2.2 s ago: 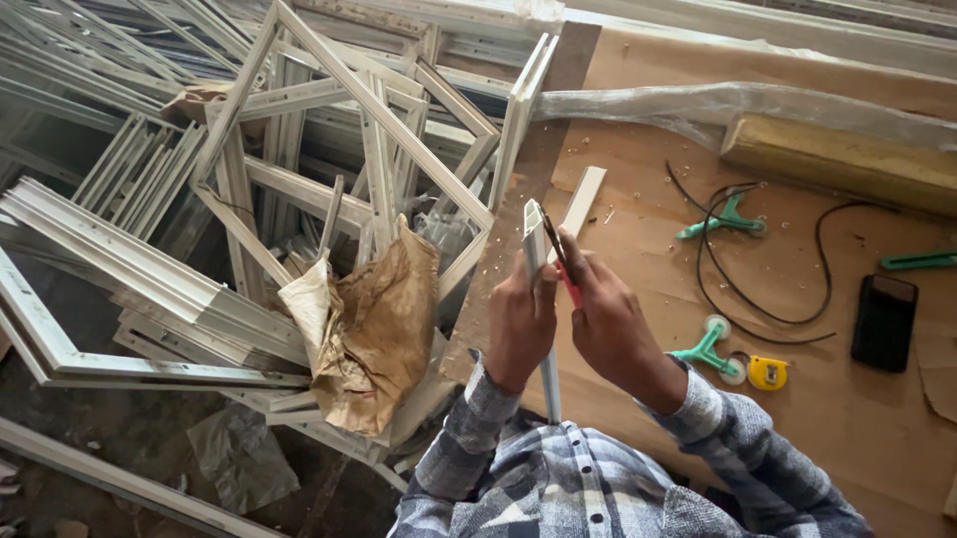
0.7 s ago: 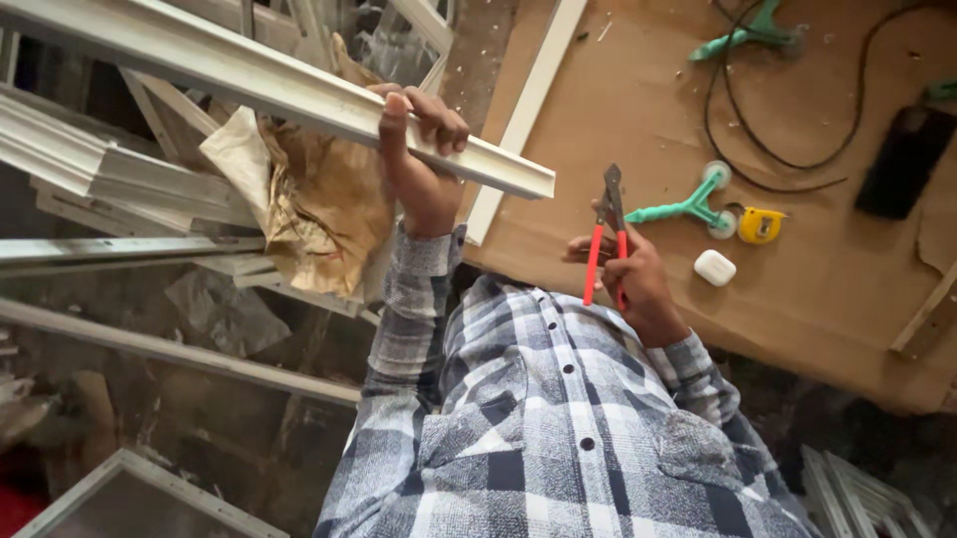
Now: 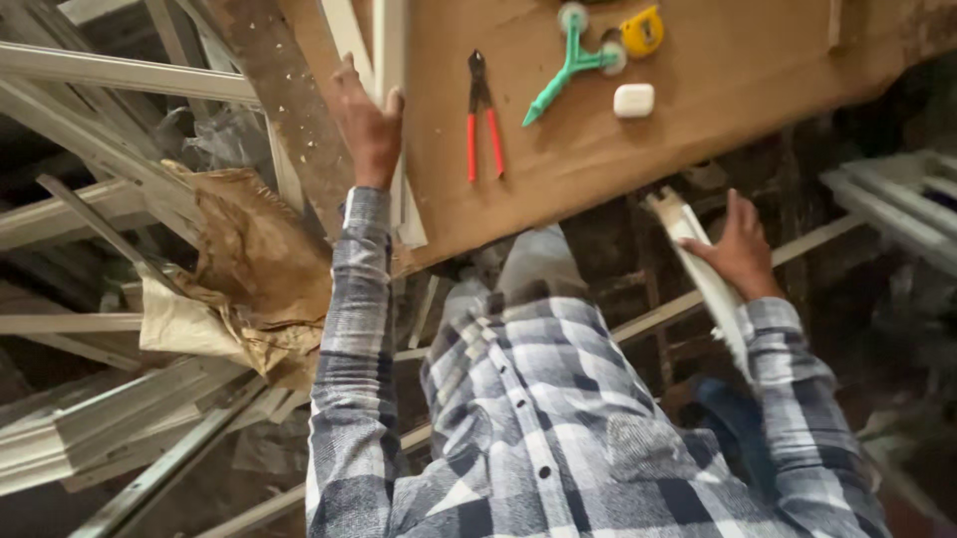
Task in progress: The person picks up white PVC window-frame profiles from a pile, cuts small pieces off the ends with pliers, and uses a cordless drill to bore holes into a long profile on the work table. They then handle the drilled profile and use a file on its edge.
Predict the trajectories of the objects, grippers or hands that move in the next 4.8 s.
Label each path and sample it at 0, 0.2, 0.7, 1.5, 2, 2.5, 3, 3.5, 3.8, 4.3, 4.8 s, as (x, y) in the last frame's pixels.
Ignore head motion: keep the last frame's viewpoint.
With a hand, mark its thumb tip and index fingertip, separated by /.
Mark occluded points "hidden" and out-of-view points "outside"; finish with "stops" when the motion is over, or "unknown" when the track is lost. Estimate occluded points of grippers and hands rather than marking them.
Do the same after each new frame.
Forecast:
narrow white PVC beading strip: (390, 82) (402, 117) outside hidden hidden hidden hidden hidden hidden hidden hidden
white mitred BAYDEE PVC profile: (709, 279) (691, 270) (529, 306) outside outside outside outside outside outside outside outside
left hand: (401, 80)/(339, 35) (414, 139)/(380, 114) outside outside outside outside outside outside outside outside outside
right hand: (668, 242)/(721, 178) (652, 301)/(669, 277) (521, 355)/(531, 338) outside outside outside outside outside outside outside outside

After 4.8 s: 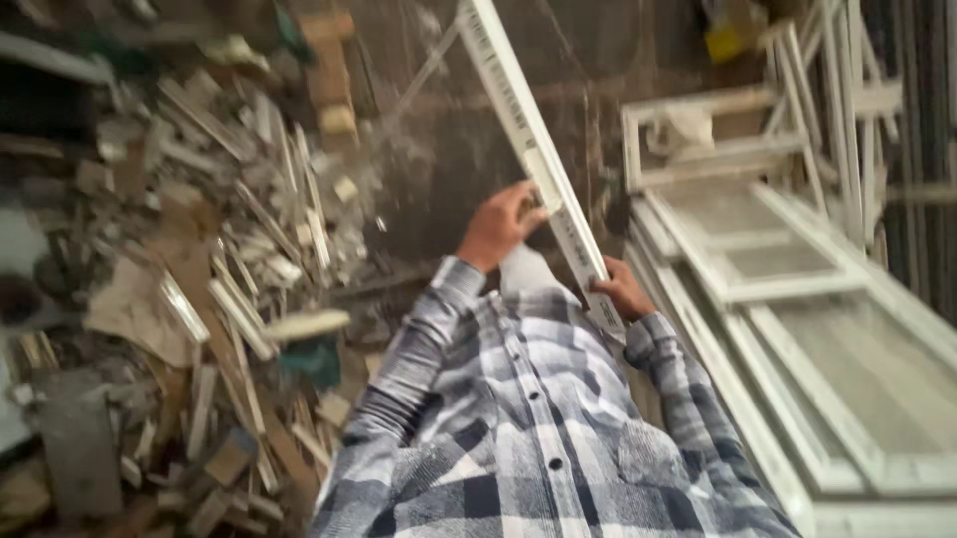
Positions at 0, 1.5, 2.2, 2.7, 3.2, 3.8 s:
white mitred BAYDEE PVC profile: (538, 164) outside outside outside outside outside
left hand: (543, 211)/(531, 184) outside outside outside outside outside
right hand: (584, 280)/(574, 256) outside outside outside outside outside

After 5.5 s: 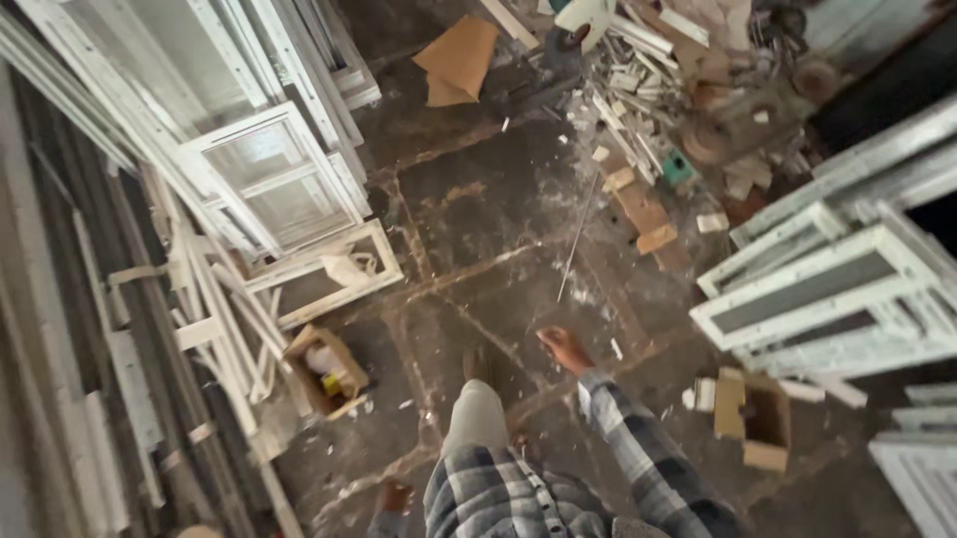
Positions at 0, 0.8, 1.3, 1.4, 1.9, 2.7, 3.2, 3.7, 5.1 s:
short grey metal channel piece: hidden hidden (543, 126) (541, 139) (527, 136) (449, 240) (434, 456) outside outside
short grey metal channel piece: hidden hidden hidden hidden hidden (470, 250) (466, 431) outside outside
left hand: (566, 455)/(578, 500) (482, 212)/(478, 212) (511, 255)/(497, 254) (514, 248)/(503, 249) (515, 252)/(503, 255) (456, 241)/(453, 264) (467, 421)/(473, 440) outside outside
right hand: (524, 321)/(526, 329) (543, 136)/(550, 138) (536, 131)/(544, 120) (534, 147)/(542, 143) (500, 140)/(503, 136) (461, 252)/(456, 255) (458, 453)/(451, 449) outside outside

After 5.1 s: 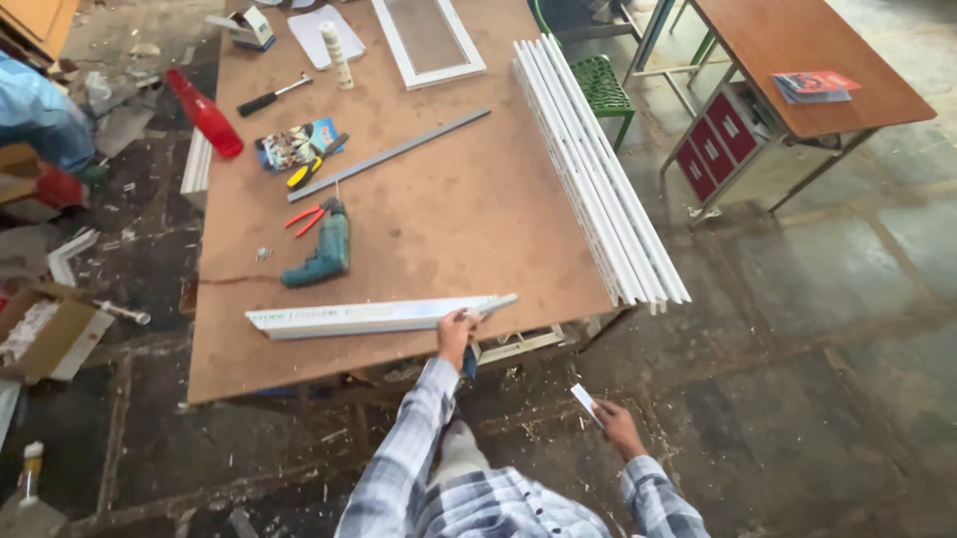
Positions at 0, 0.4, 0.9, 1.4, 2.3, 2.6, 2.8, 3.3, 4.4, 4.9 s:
white mitred BAYDEE PVC profile: (371, 317) (369, 314) (369, 329) (340, 318) (296, 303) (303, 305) (302, 304) (307, 297) (367, 327) (371, 331)
short grey metal channel piece: (586, 402) (556, 355) (455, 325) (431, 316) (413, 275) (413, 283) (407, 287) (416, 293) hidden hidden
short grey metal channel piece: (493, 305) (483, 268) stops
left hand: (482, 301)/(481, 297) (472, 334)/(464, 296) (454, 336)/(447, 328) (382, 300)/(355, 294) (347, 286)/(363, 296) (355, 289)/(369, 301) (358, 291)/(373, 301) (354, 291)/(377, 293) (391, 339)/(364, 337) (380, 329)/(363, 348)
right hand: (587, 397)/(587, 392) (549, 364)/(555, 358) (463, 336)/(456, 323) (435, 322)/(436, 313) (425, 282)/(414, 266) (428, 291)/(416, 273) (419, 302)/(402, 275) (416, 296)/(404, 277) (504, 329)/(497, 315) (480, 333)/(483, 315)

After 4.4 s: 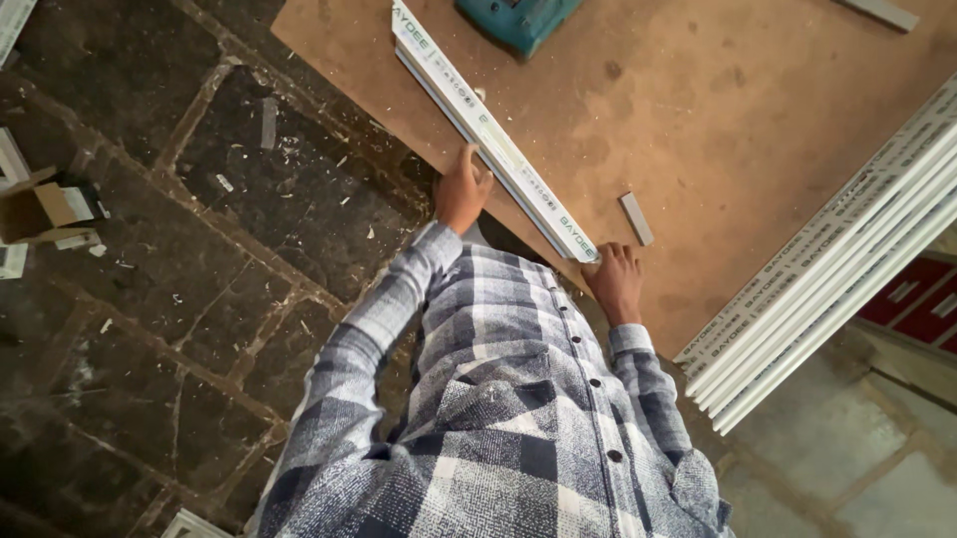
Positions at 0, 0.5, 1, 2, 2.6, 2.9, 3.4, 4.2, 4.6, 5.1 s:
white mitred BAYDEE PVC profile: (490, 138) (489, 146) (586, 274) (693, 290) (637, 240) (544, 207) stops
teal electric drill: (520, 21) (520, 21) (520, 21) (520, 21) (520, 21) hidden hidden (553, 16) (589, 23) (633, 301)
left hand: (497, 173)/(478, 142) (498, 154)/(468, 141) (614, 300)/(669, 241) (631, 264)/(665, 243) (623, 257)/(640, 221) (534, 199)/(540, 196) (523, 176)/(519, 195) outside outside (473, 131)/(479, 125)
right hand: (586, 267)/(598, 249) (566, 252)/(588, 239) (901, 383)/(937, 364) outside (849, 378)/(895, 359) (630, 303)/(634, 282) (611, 247)/(618, 239) (550, 4)/(535, 11) (590, 9)/(575, 3) (644, 338)/(637, 288)

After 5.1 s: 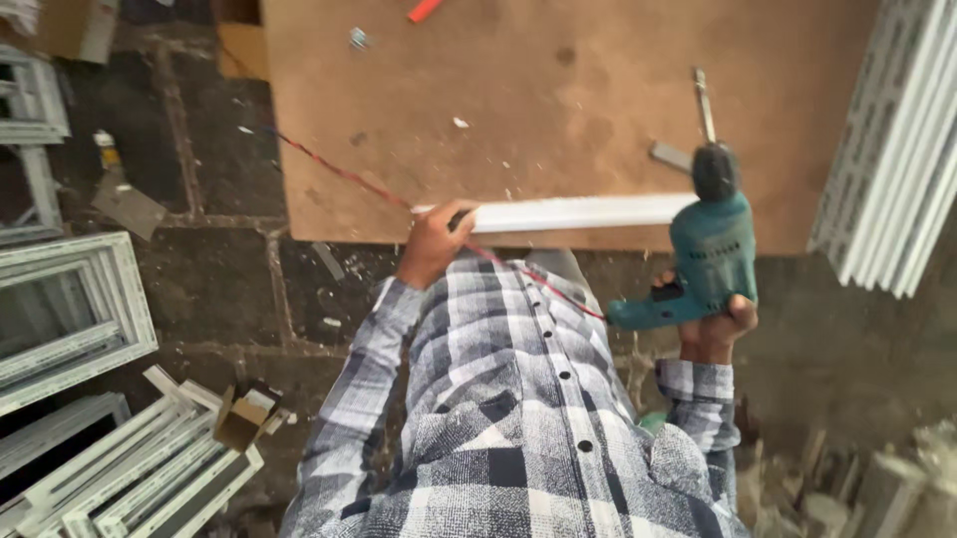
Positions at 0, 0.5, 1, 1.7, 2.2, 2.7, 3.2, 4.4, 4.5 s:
teal electric drill: (710, 257) (875, 349) (790, 317) (710, 320) (654, 294) (662, 281) (669, 264) (676, 252) (677, 250)
small metal screw: hidden hidden (616, 213) (585, 244) (611, 240) (620, 237) (622, 234) (620, 215) (620, 215)
left hand: (476, 215)/(476, 206) (574, 246)/(575, 240) (603, 216)/(611, 217) (581, 236)/(586, 239) (610, 229)/(621, 236) (618, 234)/(629, 237) (621, 234)/(633, 247) (701, 270)/(701, 269) (699, 267)/(699, 269)
right hand: (743, 294)/(707, 239) (901, 391)/(864, 318) (795, 353)/(777, 284) (724, 386)/(730, 317) (656, 371)/(676, 309) (657, 358)/(686, 297) (666, 340)/(691, 280) (677, 307)/(700, 263) (677, 305)/(697, 258)

